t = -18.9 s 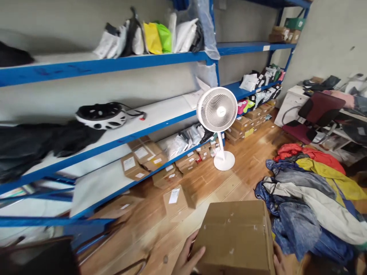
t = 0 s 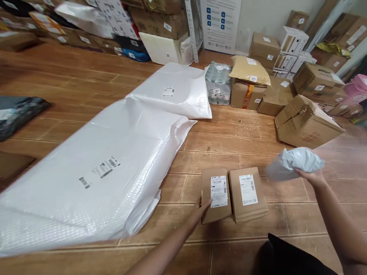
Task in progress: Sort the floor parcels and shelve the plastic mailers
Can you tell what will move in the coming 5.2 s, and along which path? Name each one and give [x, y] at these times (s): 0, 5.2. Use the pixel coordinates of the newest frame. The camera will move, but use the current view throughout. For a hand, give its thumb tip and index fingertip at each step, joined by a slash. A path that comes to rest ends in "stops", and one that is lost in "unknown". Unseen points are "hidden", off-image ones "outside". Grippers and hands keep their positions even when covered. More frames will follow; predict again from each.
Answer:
pale blue-gray plastic mailer: [294, 163] [283, 168]
right hand: [291, 168]/[298, 152] [280, 177]/[282, 168]

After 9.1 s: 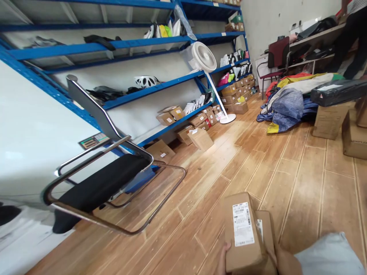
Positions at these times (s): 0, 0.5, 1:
small cardboard box with white label: [265, 241] [265, 236] [265, 232]

